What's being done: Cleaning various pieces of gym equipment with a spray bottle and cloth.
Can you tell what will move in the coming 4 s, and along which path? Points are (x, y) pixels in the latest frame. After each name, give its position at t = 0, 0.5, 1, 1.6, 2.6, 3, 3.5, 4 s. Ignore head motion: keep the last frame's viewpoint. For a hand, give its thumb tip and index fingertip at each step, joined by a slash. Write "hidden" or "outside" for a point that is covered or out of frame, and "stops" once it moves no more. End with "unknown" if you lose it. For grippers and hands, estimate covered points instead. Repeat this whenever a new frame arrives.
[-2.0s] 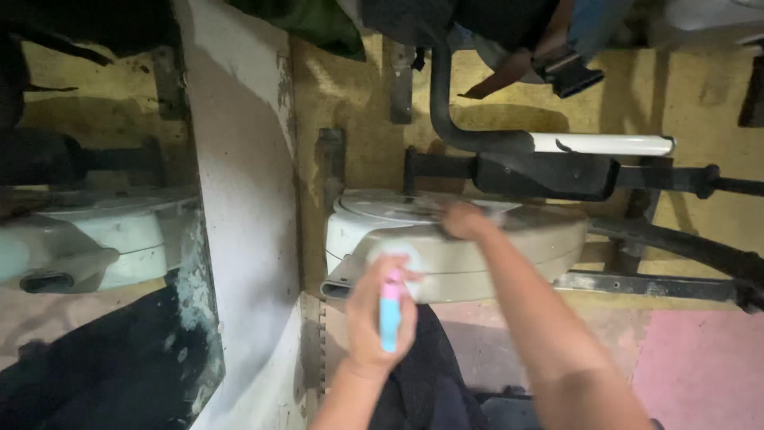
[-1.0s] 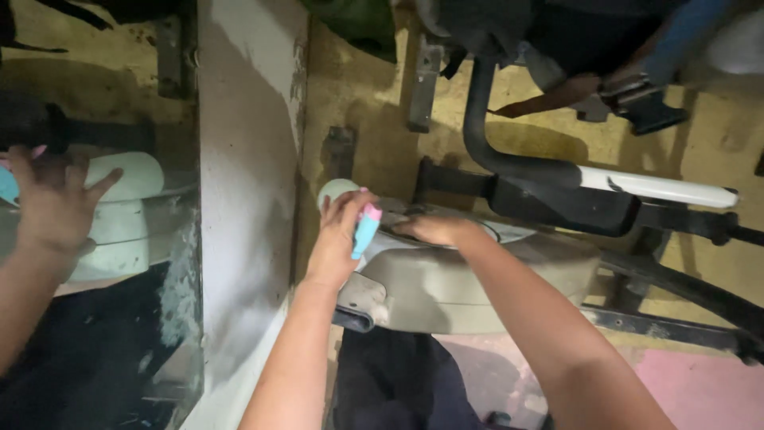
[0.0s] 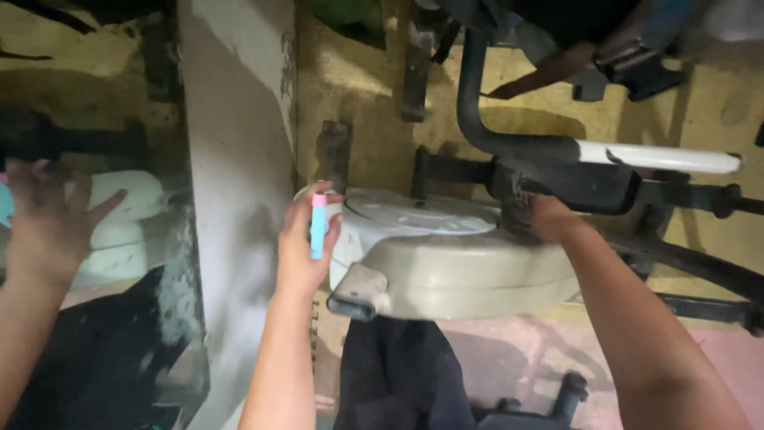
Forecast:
white spray bottle with blue and pink trigger head: (316, 219) (313, 235) (341, 263) (409, 315) (460, 324) (554, 286) (650, 206) (638, 191)
beige and purple cleaning cloth: (517, 205) (340, 170) (560, 144) (491, 231) (523, 304) (589, 239) (730, 110) (676, 106)
left hand: (336, 221)/(325, 190) (330, 228)/(309, 195) (364, 250)/(335, 223) (420, 309)/(394, 276) (485, 330)/(488, 306) (565, 298)/(585, 257) (650, 214)/(677, 179) (639, 197)/(663, 163)
right hand: (525, 218)/(516, 202) (375, 211)/(348, 201) (565, 196)/(546, 165) (479, 269)/(465, 234) (521, 328)/(509, 299) (599, 256)/(581, 243) (713, 139)/(729, 126) (637, 143)/(668, 106)

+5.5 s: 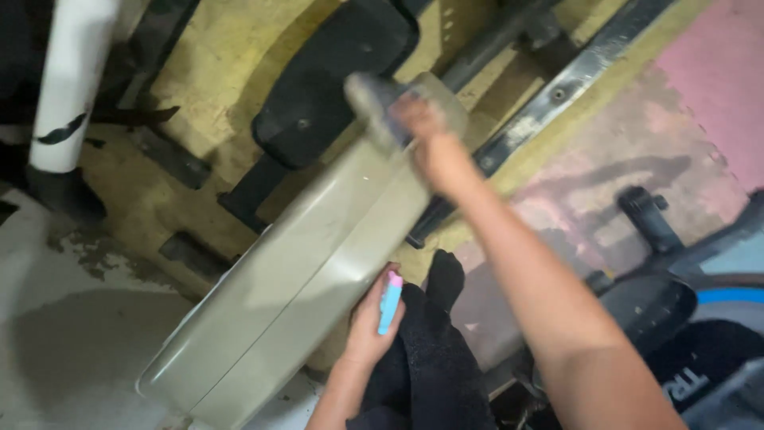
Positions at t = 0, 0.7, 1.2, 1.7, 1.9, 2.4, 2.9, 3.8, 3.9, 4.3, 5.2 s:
white spray bottle with blue and pink trigger head: (388, 303) (389, 315) (330, 396) (326, 411) (321, 408) (330, 405) (332, 394) (329, 405) (328, 400) outside outside
beige and purple cleaning cloth: (388, 110) (441, 194) (347, 268) (407, 155) (376, 170) (410, 165) (391, 261) (455, 203) (466, 226) (400, 362) hidden
left hand: (399, 302)/(392, 268) (401, 312)/(395, 277) (344, 375)/(332, 349) (335, 406)/(324, 367) (333, 397)/(319, 364) (333, 388)/(320, 356) (335, 381)/(322, 349) (332, 387)/(322, 355) (332, 389)/(321, 355) outside outside
right hand: (430, 147)/(397, 115) (432, 214)/(433, 200) (384, 313)/(358, 273) (433, 196)/(412, 157) (385, 223)/(375, 187) (447, 195)/(419, 159) (412, 316)/(405, 262) (449, 255)/(452, 211) (433, 264)/(448, 232) (421, 395)/(407, 376) unknown

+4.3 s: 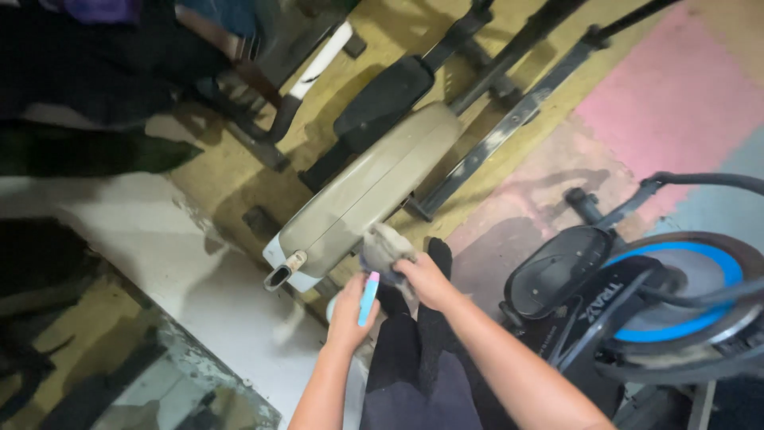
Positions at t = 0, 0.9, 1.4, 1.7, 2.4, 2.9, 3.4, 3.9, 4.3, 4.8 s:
white spray bottle with blue and pink trigger head: (361, 301) (492, 329) (546, 347) (618, 363) outside outside outside hidden hidden outside
beige and purple cleaning cloth: (386, 251) (563, 289) (641, 330) (738, 408) hidden hidden hidden hidden hidden hidden
left hand: (376, 300)/(368, 281) (496, 342)/(510, 316) (560, 357)/(572, 344) (632, 376)/(646, 364) outside unknown
right hand: (399, 265)/(390, 260) (581, 296)/(558, 272) (669, 343)/(639, 306) outside/(760, 383) unknown

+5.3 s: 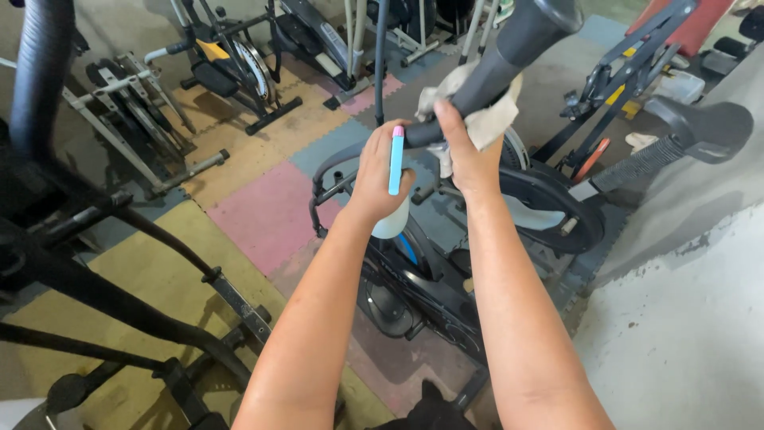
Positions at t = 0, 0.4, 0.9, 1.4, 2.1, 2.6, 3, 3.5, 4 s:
white spray bottle with blue and pink trigger head: (393, 185) (398, 185) (392, 179) (380, 166) (339, 200) (326, 210) (319, 221) (309, 236) (327, 233)
beige and purple cleaning cloth: (480, 113) (460, 126) (421, 134) (413, 164) (400, 123) (427, 134) (390, 155) (365, 159) (371, 143)
left hand: (404, 171)/(406, 123) (406, 173)/(407, 118) (399, 150)/(390, 116) (402, 147)/(378, 105) (358, 190)/(345, 128) (333, 203)/(332, 152) (325, 216)/(323, 174) (315, 230)/(314, 191) (339, 224)/(345, 206)
right hand: (443, 102)/(468, 81) (422, 133)/(438, 105) (385, 129)/(407, 110) (388, 164)/(406, 132) (369, 131)/(365, 87) (388, 130)/(397, 125) (360, 160)/(363, 155) (342, 162)/(347, 156) (355, 162)/(351, 139)

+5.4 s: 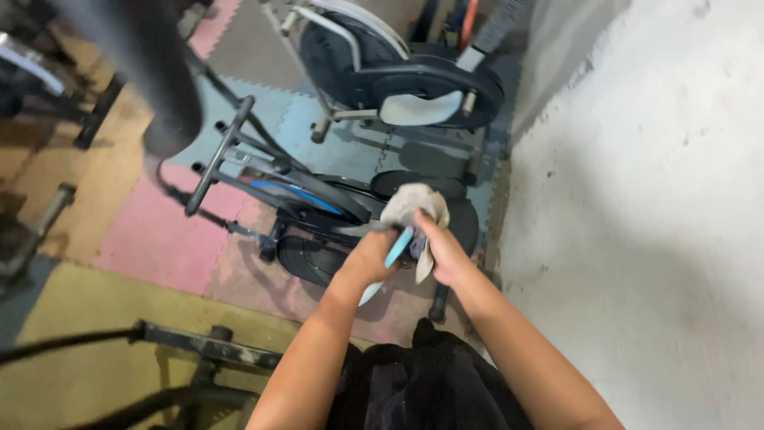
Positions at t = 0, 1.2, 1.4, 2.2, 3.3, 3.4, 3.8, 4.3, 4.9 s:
white spray bottle with blue and pink trigger head: (388, 260) (416, 262) (413, 264) (420, 255) stops
beige and purple cleaning cloth: (418, 219) (465, 224) (438, 214) (452, 229) (428, 217) (425, 215) (455, 239) (451, 195) (449, 240)
left hand: (399, 261)/(399, 244) (422, 263)/(419, 246) (419, 264)/(416, 246) (425, 258)/(423, 239) (423, 254)/(421, 237) (423, 254)/(420, 236) (426, 252)/(423, 236) (428, 257)/(420, 241) (426, 254)/(426, 237)
right hand: (420, 213)/(406, 217) (445, 230)/(453, 211) (421, 226)/(421, 205) (436, 249)/(436, 221) (422, 234)/(413, 230) (415, 230)/(411, 223) (459, 264)/(440, 254) (438, 201)/(438, 189) (453, 256)/(432, 246)

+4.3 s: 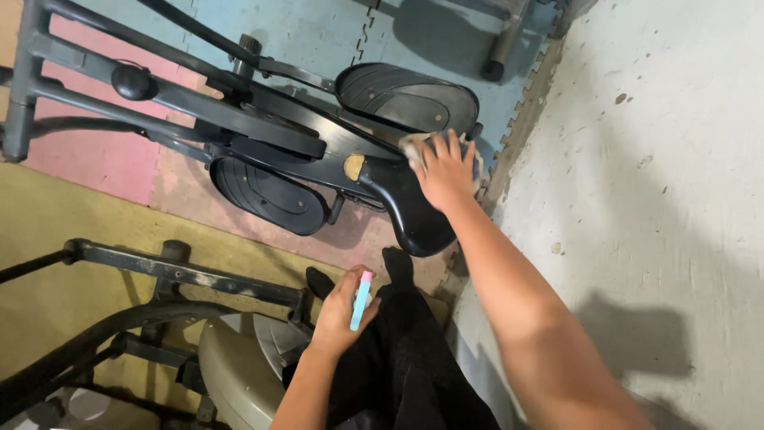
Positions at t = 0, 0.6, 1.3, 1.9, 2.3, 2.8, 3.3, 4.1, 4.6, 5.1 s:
white spray bottle with blue and pink trigger head: (359, 302) (362, 300) (364, 299) (363, 302) (372, 303) (342, 307) (376, 302) (450, 249) (459, 245) (449, 237)
beige and purple cleaning cloth: (439, 155) (425, 240) (447, 238) (414, 290) (419, 287) (389, 311) (411, 309) (451, 198) (437, 220) (429, 222)
left hand: (377, 303)/(367, 271) (373, 300)/(376, 270) (378, 306)/(385, 273) (379, 317)/(389, 298) (378, 315)/(390, 291) (350, 314)/(367, 293) (381, 310)/(395, 287) (459, 251)/(467, 232) (464, 244)/(472, 230) (467, 241)/(474, 224)
right hand: (414, 167)/(417, 141) (429, 265)/(396, 251) (443, 229)/(476, 217) (429, 286)/(417, 285) (423, 300)/(413, 290) (393, 319)/(390, 305) (421, 320)/(413, 308) (443, 209)/(447, 202) (422, 249)/(429, 229) (413, 238)/(420, 222)

